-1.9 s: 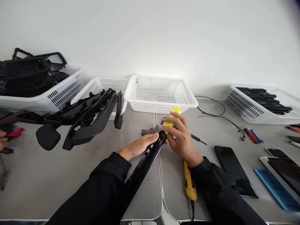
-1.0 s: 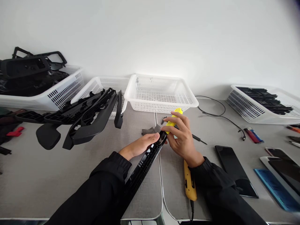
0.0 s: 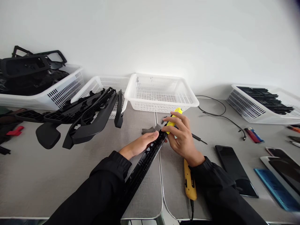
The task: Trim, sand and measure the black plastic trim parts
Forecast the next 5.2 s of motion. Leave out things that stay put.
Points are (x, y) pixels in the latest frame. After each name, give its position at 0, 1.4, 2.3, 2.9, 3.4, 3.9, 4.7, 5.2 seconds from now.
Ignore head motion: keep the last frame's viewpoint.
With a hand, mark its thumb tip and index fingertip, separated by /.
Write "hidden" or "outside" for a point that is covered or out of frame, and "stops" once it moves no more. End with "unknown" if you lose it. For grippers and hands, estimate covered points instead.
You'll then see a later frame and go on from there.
long black plastic trim part: (142, 166) (142, 166) (143, 164) (152, 155) (150, 154) (150, 154) (151, 151) (150, 147)
yellow utility knife: (172, 121) (173, 122) (174, 122) (171, 124) (168, 124) stops
left hand: (159, 131)/(164, 144) (159, 130)/(165, 142) (158, 129)/(163, 141) (147, 120)/(154, 127) (145, 119)/(153, 124) (144, 118)/(153, 124) (148, 126)/(154, 125) (152, 125)/(156, 127)
right hand: (170, 129)/(163, 133) (171, 130)/(163, 133) (174, 130)/(165, 132) (171, 126)/(165, 126) (166, 126)/(160, 124) stops

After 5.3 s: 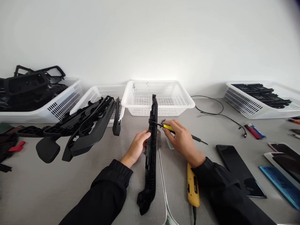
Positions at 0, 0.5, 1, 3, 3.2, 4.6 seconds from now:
long black plastic trim part: (151, 150) (147, 145) (145, 144) stops
yellow utility knife: (169, 128) (168, 130) (167, 132) (165, 137) (166, 136) (165, 138)
left hand: (152, 132)/(157, 133) (149, 129)/(153, 130) (147, 127)/(150, 130) (145, 125)/(143, 134) stops
right hand: (164, 128)/(161, 127) (164, 130)/(161, 130) (164, 133)/(161, 132) (162, 137)/(159, 137) (162, 137)/(160, 137) (162, 140)/(160, 141)

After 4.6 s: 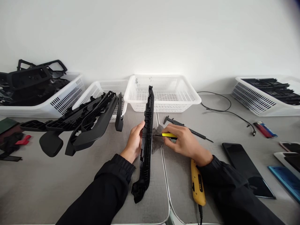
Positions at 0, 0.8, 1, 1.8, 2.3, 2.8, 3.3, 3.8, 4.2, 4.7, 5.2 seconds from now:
long black plastic trim part: (147, 142) (150, 125) stops
left hand: (147, 120)/(147, 128) (144, 119)/(142, 125) stops
right hand: (165, 137)/(163, 138) (163, 136)/(169, 140) (164, 134)/(170, 138) (165, 131)/(171, 137) (166, 132)/(172, 136) (165, 131)/(169, 136) (165, 132)/(168, 136) (165, 130)/(168, 134) (165, 131)/(168, 135) (167, 131)/(170, 135) (167, 130)/(171, 134)

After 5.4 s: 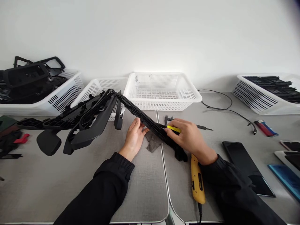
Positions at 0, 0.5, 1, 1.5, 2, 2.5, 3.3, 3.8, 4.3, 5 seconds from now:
long black plastic trim part: (150, 124) (145, 141) (145, 141) (145, 141) (146, 141) (151, 131) (149, 127) stops
yellow utility knife: (173, 129) (167, 140) (168, 137) (169, 135) (168, 137) (172, 128) (169, 135) (165, 140) (169, 134) (169, 134)
left hand: (141, 117)/(142, 120) (146, 118)/(146, 127) (146, 118)/(146, 128) (146, 118)/(146, 128) (146, 117)/(149, 127) (150, 122)/(150, 130) (146, 122)/(147, 122) stops
right hand: (167, 128)/(169, 132) (162, 142)/(164, 145) (161, 138)/(165, 141) (162, 136)/(167, 140) (160, 137)/(165, 141) (165, 127)/(170, 132) (162, 136)/(167, 140) (160, 142)/(165, 144) (161, 136)/(167, 140) (162, 134)/(166, 138)

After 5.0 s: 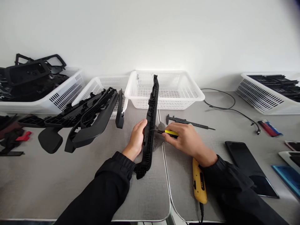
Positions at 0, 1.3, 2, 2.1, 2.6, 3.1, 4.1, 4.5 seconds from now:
long black plastic trim part: (150, 126) (151, 128) (149, 126) (149, 126) (149, 126) (150, 123) (151, 117) (151, 109)
yellow utility knife: (171, 133) (174, 129) (169, 137) (168, 141) (170, 138) (169, 136) (170, 134) (171, 131)
right hand: (164, 133)/(168, 137) (167, 129)/(171, 134) (163, 140)/(168, 143) (162, 141)/(169, 144) (164, 140)/(171, 143) (164, 136)/(170, 140) (163, 135)/(172, 140) (165, 130)/(173, 136)

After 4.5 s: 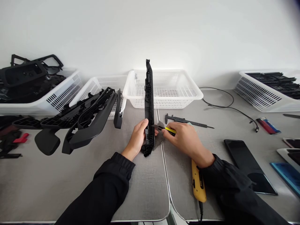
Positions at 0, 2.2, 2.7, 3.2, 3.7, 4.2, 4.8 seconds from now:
long black plastic trim part: (149, 109) hidden hidden (145, 113) (145, 108) (143, 109) (142, 109)
yellow utility knife: (170, 130) (168, 126) (171, 123) (170, 134) (168, 135) (166, 135) (165, 135)
right hand: (164, 130)/(171, 136) (165, 127)/(165, 131) (170, 127)/(167, 126) (169, 136)/(167, 137) (168, 138)/(165, 138) (165, 137)/(162, 137) (165, 136)/(163, 137)

